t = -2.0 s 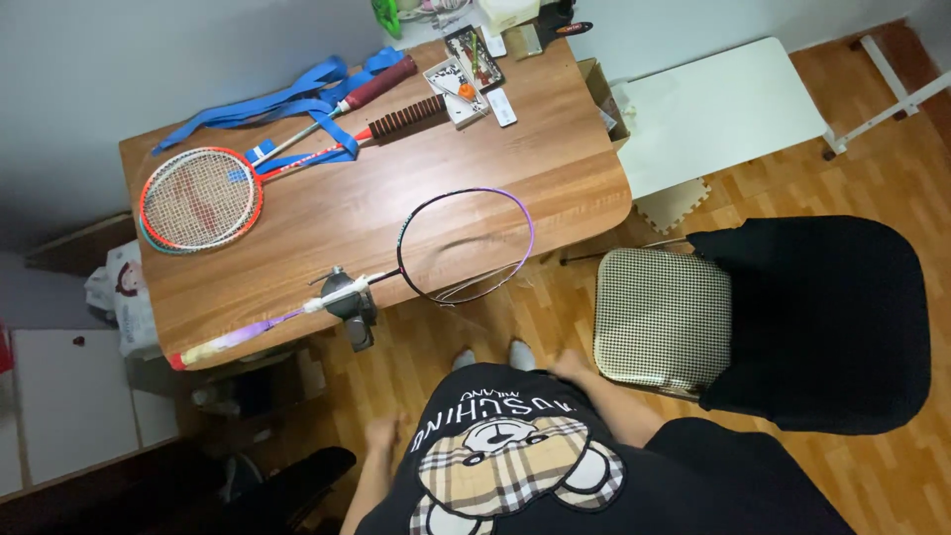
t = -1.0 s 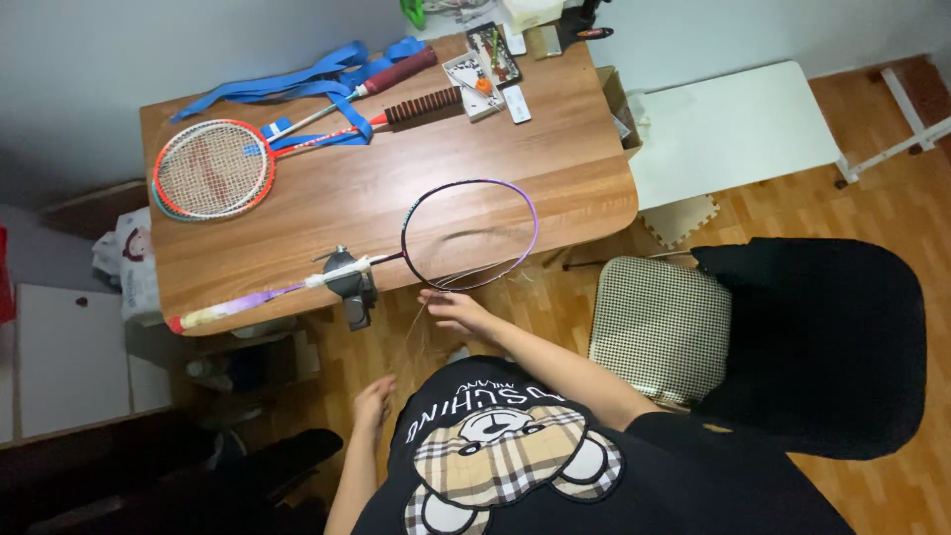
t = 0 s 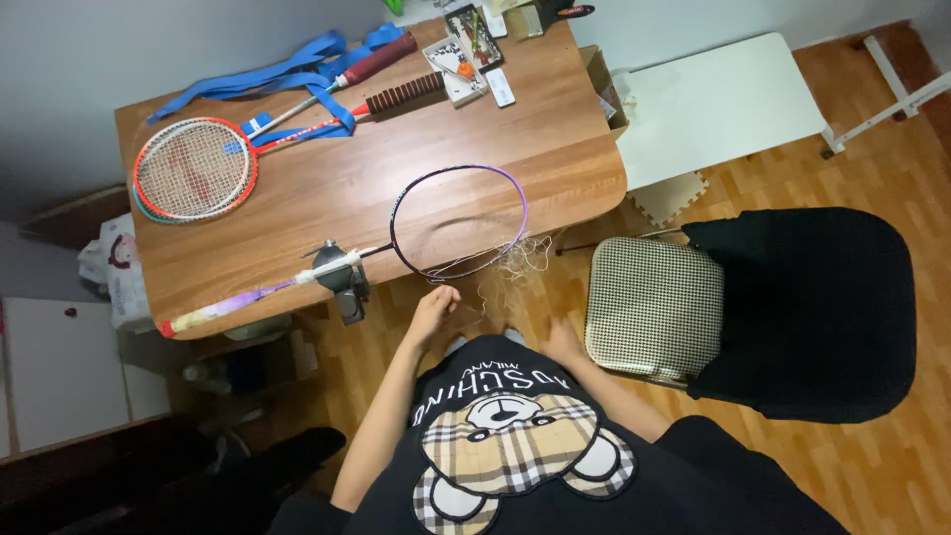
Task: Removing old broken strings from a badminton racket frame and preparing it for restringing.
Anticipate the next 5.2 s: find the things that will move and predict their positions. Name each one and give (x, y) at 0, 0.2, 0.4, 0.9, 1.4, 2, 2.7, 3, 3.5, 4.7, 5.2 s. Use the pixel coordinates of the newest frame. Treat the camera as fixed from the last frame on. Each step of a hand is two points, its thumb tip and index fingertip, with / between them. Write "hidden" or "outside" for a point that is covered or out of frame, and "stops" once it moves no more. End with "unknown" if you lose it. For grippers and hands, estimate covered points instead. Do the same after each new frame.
old white racket string: (498, 260) (497, 259) (499, 261) (478, 270) (466, 269) (492, 269) (481, 266) (483, 266) (481, 264) (481, 262) (471, 261)
left hand: (450, 295)/(458, 303) (437, 306)/(437, 318) (416, 326)/(414, 337) (391, 354)/(395, 367) (339, 403)/(347, 402) (387, 412)/(391, 391) (401, 313)/(398, 298) (394, 304)/(395, 292) (412, 303)/(415, 294) (416, 308)/(419, 290) (431, 297)/(442, 305)
right hand: (542, 338)/(552, 321) (523, 238)/(546, 208) (515, 230)/(518, 211) (649, 449)/(644, 460) (440, 317)/(432, 298) (471, 301)/(471, 315) (485, 312)/(484, 327) (477, 323)/(479, 337) (471, 327)/(475, 341) (471, 323)/(473, 338) (512, 248)/(507, 237)

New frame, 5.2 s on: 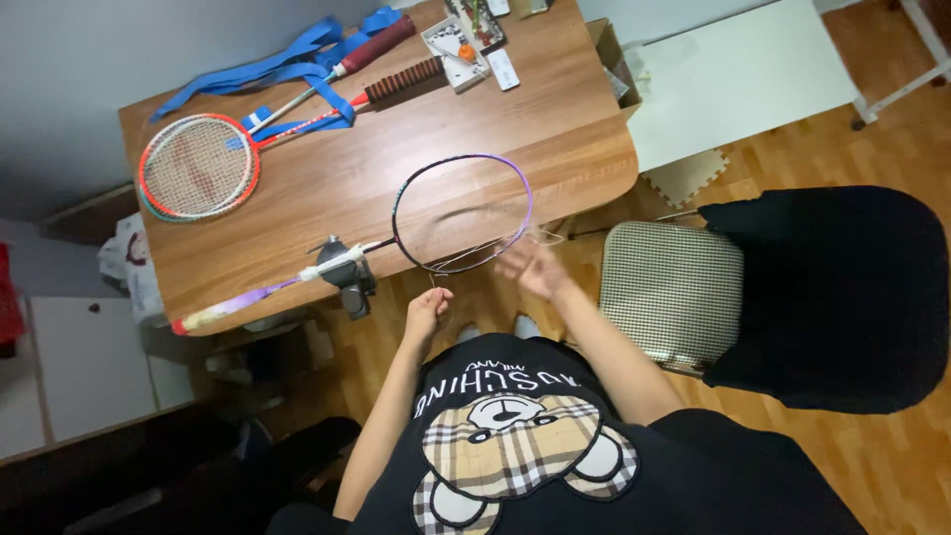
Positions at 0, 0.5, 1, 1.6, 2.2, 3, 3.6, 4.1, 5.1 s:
old white racket string: (483, 251) (508, 251) (496, 253) (488, 246) (495, 242) (491, 241) (529, 244) stops
left hand: (440, 291)/(451, 299) (428, 298)/(433, 306) (426, 290)/(434, 300) (427, 280)/(435, 293) (430, 285)/(439, 297) (429, 289)/(438, 301) (429, 288)/(438, 299) (430, 286)/(437, 298) (537, 251)/(531, 239)
right hand: (522, 241)/(517, 228) (589, 281)/(583, 273) (587, 306)/(597, 290) (627, 369)/(617, 362) (555, 241)/(550, 226) (533, 233)/(531, 226) (549, 234)/(545, 232) (550, 237)/(563, 233) (559, 245)/(554, 243)

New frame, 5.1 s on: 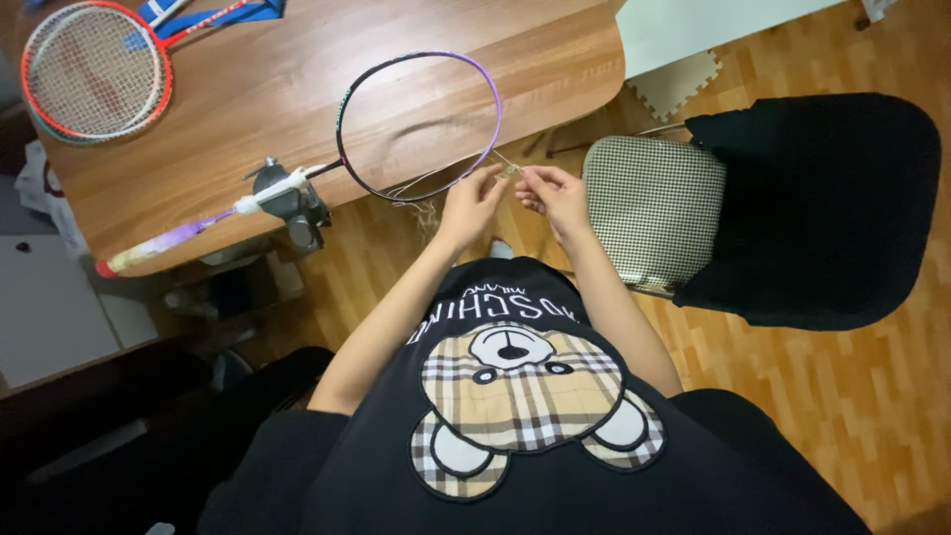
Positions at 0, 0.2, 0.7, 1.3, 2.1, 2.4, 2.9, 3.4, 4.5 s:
left hand: (506, 182)/(499, 168) (512, 176)/(509, 171) (509, 184)/(506, 185) stops
right hand: (531, 174)/(525, 172) (537, 177)/(530, 176) (539, 158)/(535, 158) (517, 179)/(513, 164) (515, 183)/(512, 174) (515, 184)/(518, 172) (517, 178)/(515, 172) (517, 175)/(516, 171) (505, 180)/(506, 163)

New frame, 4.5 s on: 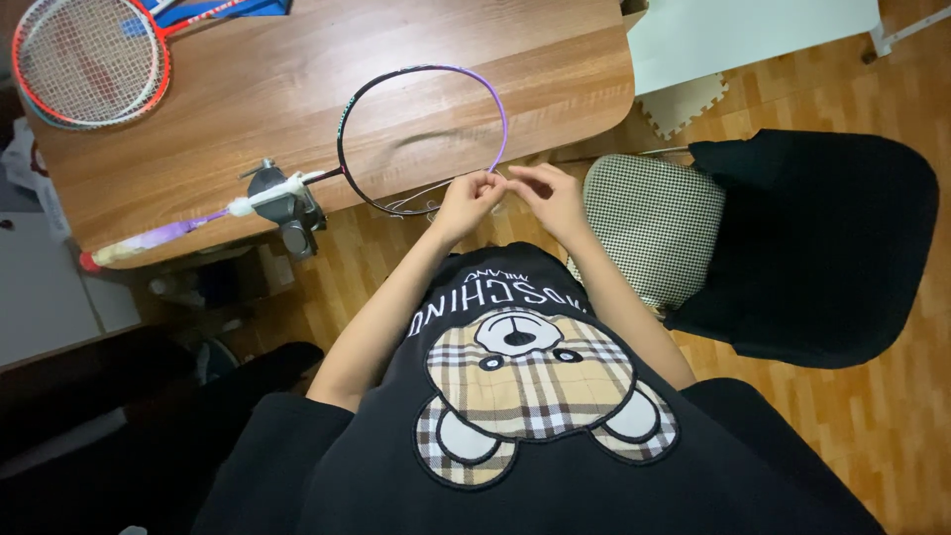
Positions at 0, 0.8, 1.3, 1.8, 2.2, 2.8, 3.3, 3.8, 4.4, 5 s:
old white racket string: (499, 177) (497, 189) (499, 195) (500, 189) (503, 190) (445, 173) (457, 189) (501, 176) (508, 184) (510, 180)
left hand: (505, 188)/(506, 193) (493, 189)/(485, 207) (492, 199)/(495, 203) (458, 215)/(466, 217) (404, 204)/(396, 197) (336, 310)/(342, 317) (337, 377)/(343, 373) (390, 234)/(402, 225) (334, 323)/(345, 320) (418, 222)/(431, 217)
right hand: (511, 187)/(513, 169) (506, 187)/(504, 192) (516, 185)/(513, 191) (524, 186)/(513, 192) (548, 209)/(537, 221) (575, 224)/(564, 234) (419, 198)/(397, 211) (546, 292)/(549, 292) (426, 233)/(418, 213) (507, 287)/(507, 286)

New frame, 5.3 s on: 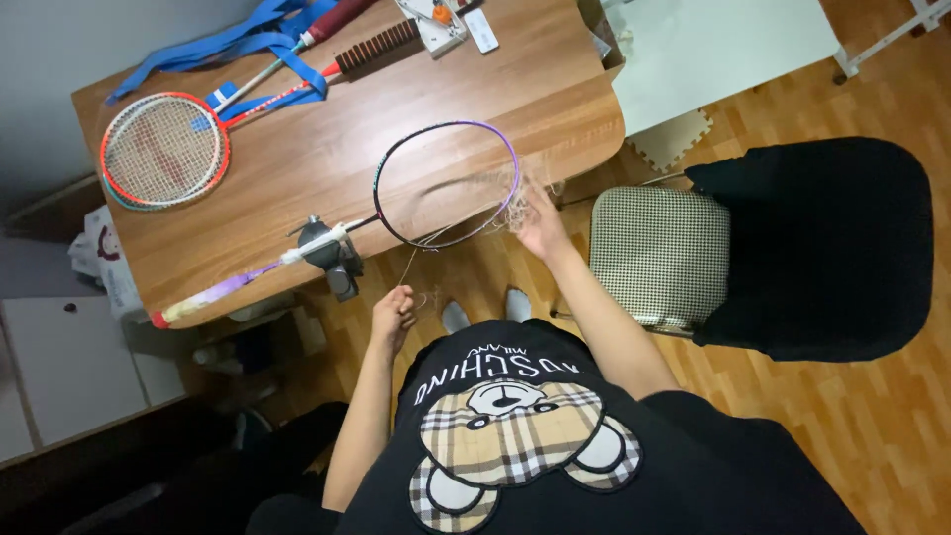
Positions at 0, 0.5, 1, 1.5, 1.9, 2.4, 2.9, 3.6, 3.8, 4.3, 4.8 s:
old white racket string: (505, 217) (504, 210) (507, 222) (462, 221) (492, 217) (506, 246) (507, 208) (487, 213) (483, 209) (480, 212) (488, 209)
left hand: (407, 297)/(410, 292) (390, 292)/(400, 298) (388, 299)/(398, 305) (350, 340)/(342, 337) (318, 428)/(330, 427) (427, 257)/(436, 262) (374, 334)/(378, 331) (379, 312)/(387, 315) (374, 310)/(381, 315) (330, 354)/(327, 353) (343, 349)/(344, 348)
right hand: (527, 190)/(515, 180) (610, 314)/(607, 311) (534, 252)/(528, 247) (617, 348)/(606, 357) (512, 203)/(533, 160) (502, 241)/(502, 237) (576, 313)/(575, 317) (572, 281)/(572, 276) (645, 384)/(649, 385) (525, 198)/(505, 194) (605, 285)/(608, 287)

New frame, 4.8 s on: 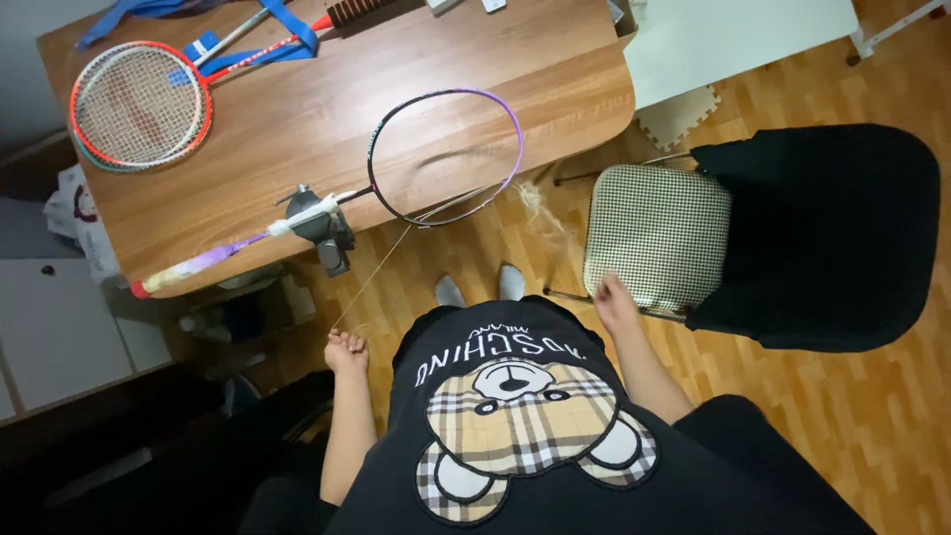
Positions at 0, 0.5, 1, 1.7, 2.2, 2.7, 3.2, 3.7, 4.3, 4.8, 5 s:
old white racket string: (490, 189) (497, 189) (463, 190) (458, 185) (467, 188) (462, 191) (449, 189) (488, 174) (550, 214) (539, 210) (539, 216)
left hand: (335, 329)/(336, 329) (342, 339)/(338, 333) (341, 306)/(336, 304) (303, 410)/(301, 411) (298, 389)/(295, 393) (323, 362)/(319, 359) (328, 369)/(325, 367) (307, 353)/(304, 351) (409, 275)/(415, 275) (542, 213)/(547, 209) (536, 213)/(534, 211)
right hand: (608, 274)/(610, 275) (550, 176)/(553, 153) (605, 316)/(602, 323) (519, 163)/(525, 140) (640, 329)/(637, 331) (573, 190)/(568, 179) (519, 188)/(507, 178) (572, 215)/(568, 210) (592, 213)/(578, 216) (555, 227)/(544, 228) (574, 226)/(577, 182)

